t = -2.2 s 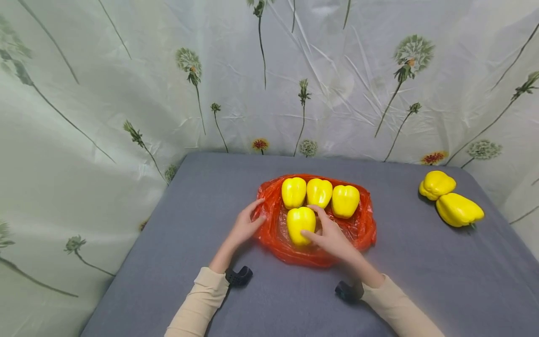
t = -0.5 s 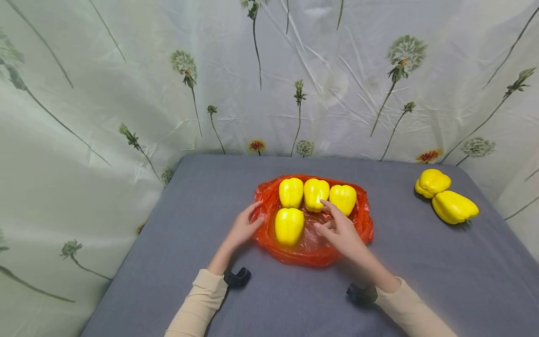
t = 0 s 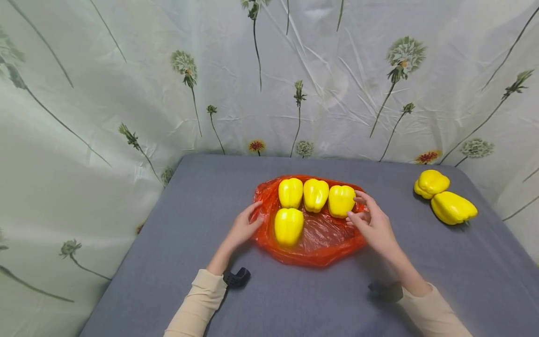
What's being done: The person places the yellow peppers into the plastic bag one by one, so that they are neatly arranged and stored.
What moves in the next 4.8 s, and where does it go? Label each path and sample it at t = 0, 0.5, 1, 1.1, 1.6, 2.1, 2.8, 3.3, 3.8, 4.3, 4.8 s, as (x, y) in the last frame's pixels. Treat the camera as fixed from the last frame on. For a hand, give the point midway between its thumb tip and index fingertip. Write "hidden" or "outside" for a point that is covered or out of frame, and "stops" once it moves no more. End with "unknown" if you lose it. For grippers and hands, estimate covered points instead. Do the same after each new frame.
yellow bell pepper: (453, 208) (453, 208) (453, 208) (453, 208) (453, 208) (453, 207) (445, 204) (442, 204) (441, 205) (427, 202) (409, 199)
right hand: (350, 204) (387, 197) (430, 202) (437, 203) (467, 212) (471, 213) (461, 204) (457, 203) (454, 202) (440, 198) (420, 196)

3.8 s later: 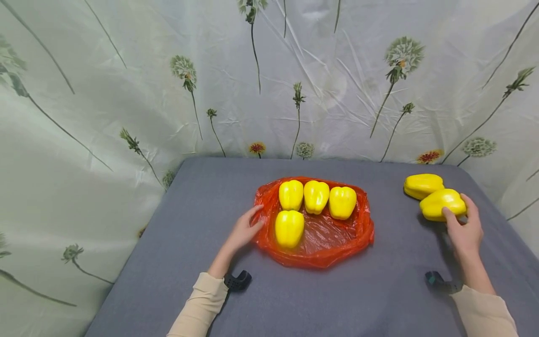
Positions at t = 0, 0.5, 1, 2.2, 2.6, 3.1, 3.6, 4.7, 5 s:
yellow bell pepper: (442, 205) (428, 202) (409, 199) (351, 216) (334, 226) (322, 230) stops
right hand: (456, 202) (441, 198) (421, 196) (356, 212) (337, 221) (324, 224) (321, 225) (340, 216) (362, 203)

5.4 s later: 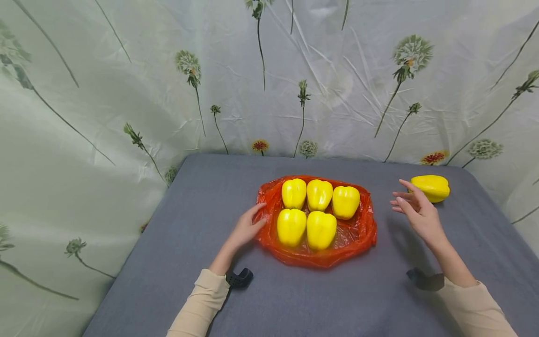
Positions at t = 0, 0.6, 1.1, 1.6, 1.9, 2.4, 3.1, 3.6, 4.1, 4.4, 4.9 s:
yellow bell pepper: (430, 187) (430, 187) (430, 187) (424, 185) (419, 183) (410, 181) (408, 185) (393, 193) (372, 208) (359, 218) (351, 233)
right hand: (398, 190) (442, 185) (450, 190) (440, 186) (433, 181) (421, 179) (419, 183) (403, 194) (381, 210) (368, 220) (358, 230)

